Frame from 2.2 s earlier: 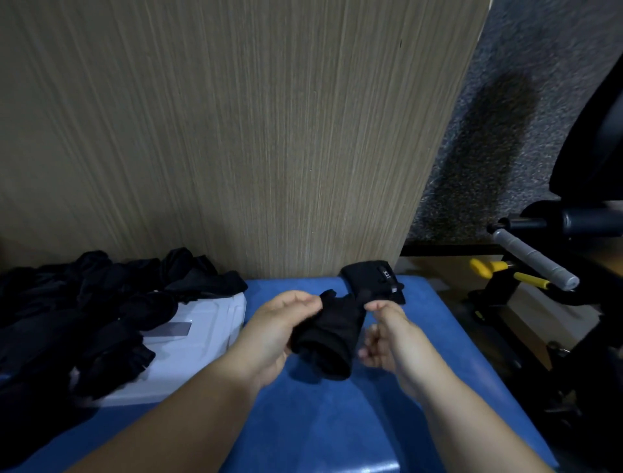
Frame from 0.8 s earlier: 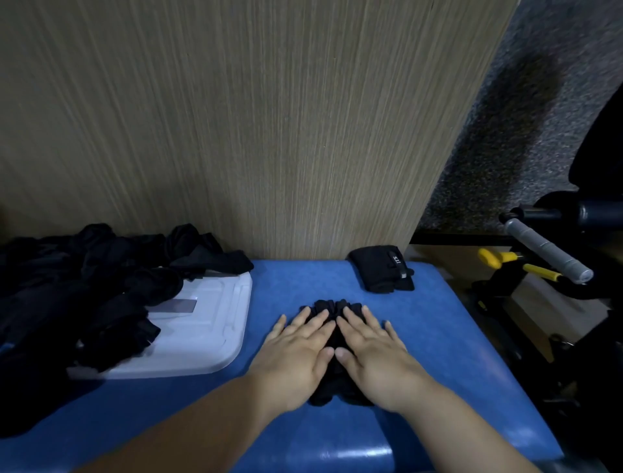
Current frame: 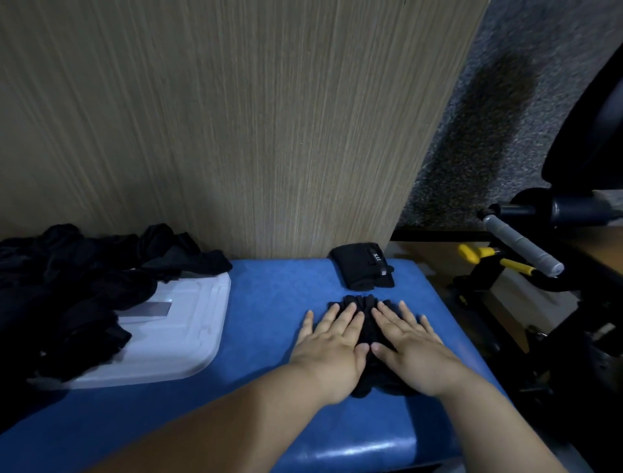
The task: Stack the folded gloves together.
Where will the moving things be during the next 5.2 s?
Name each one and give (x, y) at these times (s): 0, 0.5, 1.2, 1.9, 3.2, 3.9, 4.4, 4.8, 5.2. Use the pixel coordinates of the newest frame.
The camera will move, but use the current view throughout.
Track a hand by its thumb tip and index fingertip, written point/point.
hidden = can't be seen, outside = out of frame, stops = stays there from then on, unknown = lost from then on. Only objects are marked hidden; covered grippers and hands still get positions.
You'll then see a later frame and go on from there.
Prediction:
black fingerless glove: (90, 341) (90, 341) (120, 326) (265, 336) (291, 329) (287, 325) (287, 324) (296, 321) (271, 302)
left hand: (363, 339)/(359, 305) (220, 326)/(219, 312) (89, 338)/(78, 295) (253, 341)/(260, 328) (273, 331)/(289, 329) (280, 325)/(262, 333) (268, 320)/(249, 328) (278, 313)/(274, 333) (261, 301)/(265, 304)
right hand: (372, 339)/(372, 302) (266, 338)/(255, 328) (138, 337)/(139, 308) (275, 345)/(277, 325) (296, 349)/(308, 340) (292, 329)/(303, 325) (298, 325)/(311, 315) (321, 312)/(323, 310) (305, 322)/(305, 314)

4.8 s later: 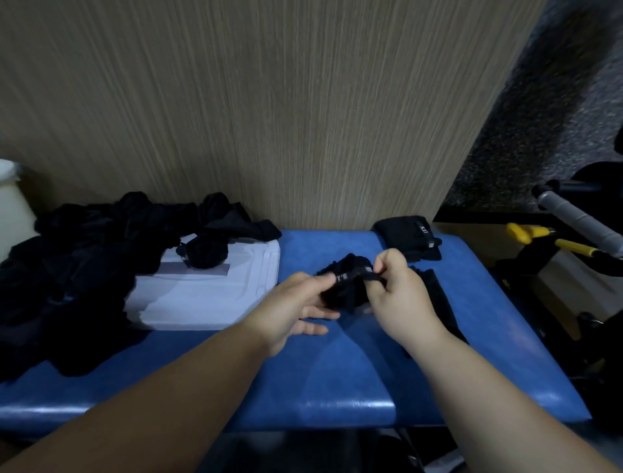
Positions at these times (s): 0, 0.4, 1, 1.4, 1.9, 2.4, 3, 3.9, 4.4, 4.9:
black fingerless glove: (440, 302) (440, 302) (440, 302) (440, 302) (440, 302) (440, 302) (440, 302) (440, 302) (415, 306) (354, 297)
black fingerless glove: (349, 283) (324, 265) (347, 280) (335, 288) (345, 283) (345, 295) (332, 308) (353, 305) (353, 305) (322, 340)
left hand: (333, 274)/(328, 292) (314, 264)/(316, 268) (332, 278)/(316, 271) (344, 259)/(339, 273) (330, 285)/(336, 265) (324, 274)/(316, 259) (322, 297)/(310, 290) (357, 319)/(355, 282) (361, 321)/(359, 287) (320, 264)/(333, 280)
right hand: (372, 276)/(376, 273) (357, 284)/(359, 275) (362, 273)/(360, 268) (356, 258)/(341, 260) (365, 253)/(369, 266) (354, 282)/(365, 246) (341, 314)/(339, 280) (419, 279)/(424, 259) (413, 296)/(412, 294) (381, 270)/(374, 273)

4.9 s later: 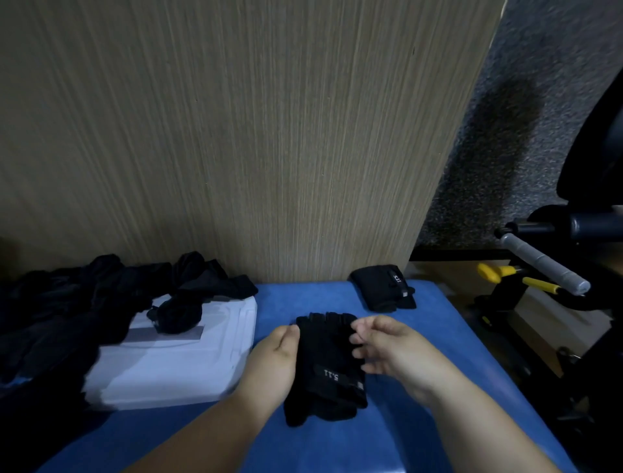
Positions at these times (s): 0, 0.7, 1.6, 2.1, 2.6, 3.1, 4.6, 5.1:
black fingerless glove: (329, 361) (323, 356) (319, 366) (323, 366) (330, 361) (330, 350) (323, 361) (330, 334)
black fingerless glove: (300, 408) (322, 409) (322, 416) (326, 395) (330, 374) (330, 362) (320, 367) (327, 338)
left hand: (295, 323)/(310, 339) (304, 350)/(309, 327) (313, 365)/(318, 335) (274, 388)/(309, 353) (307, 369)/(313, 366) (303, 342)/(302, 333) (301, 366)/(289, 336) (321, 334)/(301, 313)
right hand: (356, 327)/(349, 330) (341, 339)/(341, 318) (330, 368)/(324, 334) (362, 373)/(345, 343) (359, 411)/(337, 359) (345, 348)/(343, 354) (346, 363)/(363, 326) (345, 343)/(352, 322)

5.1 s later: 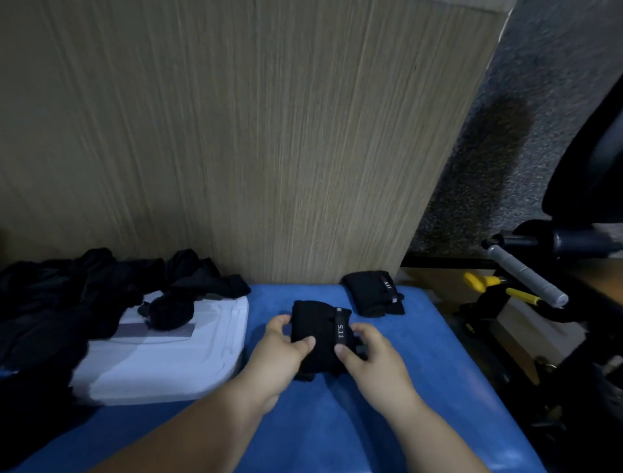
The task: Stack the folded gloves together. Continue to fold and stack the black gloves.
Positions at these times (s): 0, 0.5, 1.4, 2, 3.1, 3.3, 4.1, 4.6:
black fingerless glove: (320, 336) (331, 290) (340, 289) stops
black fingerless glove: (317, 340) (329, 294) (339, 293) stops
black fingerless glove: (214, 282) (214, 282) (214, 282) (214, 282) (214, 282) (212, 289) (297, 392) (332, 402)
left hand: (312, 337)/(293, 315) (324, 290)/(311, 283) (334, 287)/(334, 273) (340, 295)/(331, 275) (181, 326)/(182, 318) (187, 313)/(189, 291) (281, 373)/(279, 338) (307, 361)/(295, 332)
right hand: (335, 346)/(343, 326) (349, 287)/(349, 267) (354, 294)/(348, 277) (356, 297)/(351, 279) (206, 296)/(212, 273) (224, 294)/(215, 286) (285, 390)/(296, 394) (349, 357)/(353, 371)

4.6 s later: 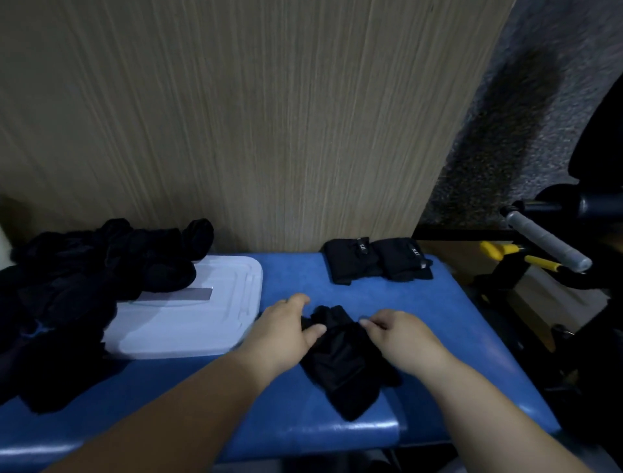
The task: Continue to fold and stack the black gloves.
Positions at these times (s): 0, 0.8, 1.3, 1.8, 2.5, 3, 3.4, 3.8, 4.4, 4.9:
black fingerless glove: (346, 359) (352, 338) (372, 340) (398, 344) (377, 349) stops
black fingerless glove: (168, 274) (168, 274) (168, 274) (168, 274) (168, 274) (168, 274) (168, 274) (186, 286) (296, 303) (317, 311)
left hand: (321, 322)/(309, 296) (329, 277)/(333, 281) (356, 315)/(341, 277) (384, 331)/(382, 303) (365, 346)/(351, 303) (213, 300)/(202, 279) (166, 296)/(134, 265) (162, 278)/(174, 275) (279, 320)/(280, 288) (298, 309)/(296, 305)
right hand: (362, 318)/(366, 331) (353, 305)/(352, 323) (383, 318)/(386, 312) (402, 315)/(401, 287) (379, 332)/(390, 300) (280, 312)/(274, 299) (182, 276)/(192, 251) (184, 277)/(194, 274) (293, 316)/(301, 281) (322, 316)/(334, 291)

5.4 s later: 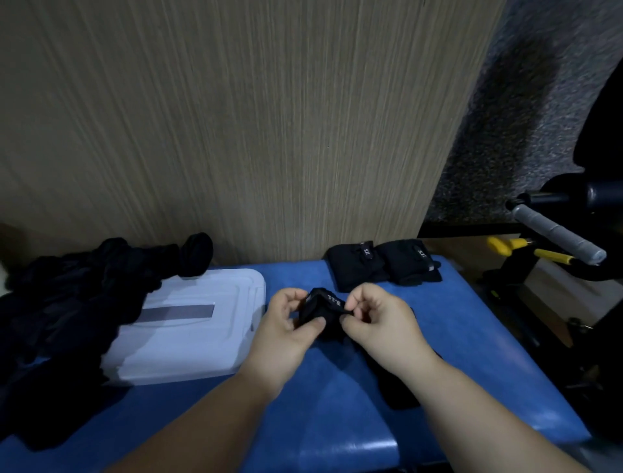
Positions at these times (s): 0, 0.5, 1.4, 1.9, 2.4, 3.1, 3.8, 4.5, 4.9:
black fingerless glove: (391, 382) (391, 382) (391, 382) (391, 382) (391, 382) (391, 382) (391, 382) (405, 358) (403, 354)
black fingerless glove: (322, 310) (312, 295) (339, 321) (338, 301) (344, 324) (330, 330) (322, 353) (332, 342) (332, 342)
left hand: (321, 320)/(311, 296) (304, 299)/(305, 283) (342, 299)/(345, 307) (299, 288)/(324, 291) (320, 294)/(345, 303) (315, 320)/(322, 299) (316, 348)/(316, 315) (346, 353)/(353, 325) (351, 363)/(357, 341)
right hand: (342, 319)/(346, 315) (353, 297)/(357, 287) (346, 291)/(363, 303) (373, 282)/(389, 290) (353, 301)/(358, 270) (350, 306)/(347, 271) (332, 355)/(327, 321) (404, 339)/(425, 336) (390, 326)/(395, 324)

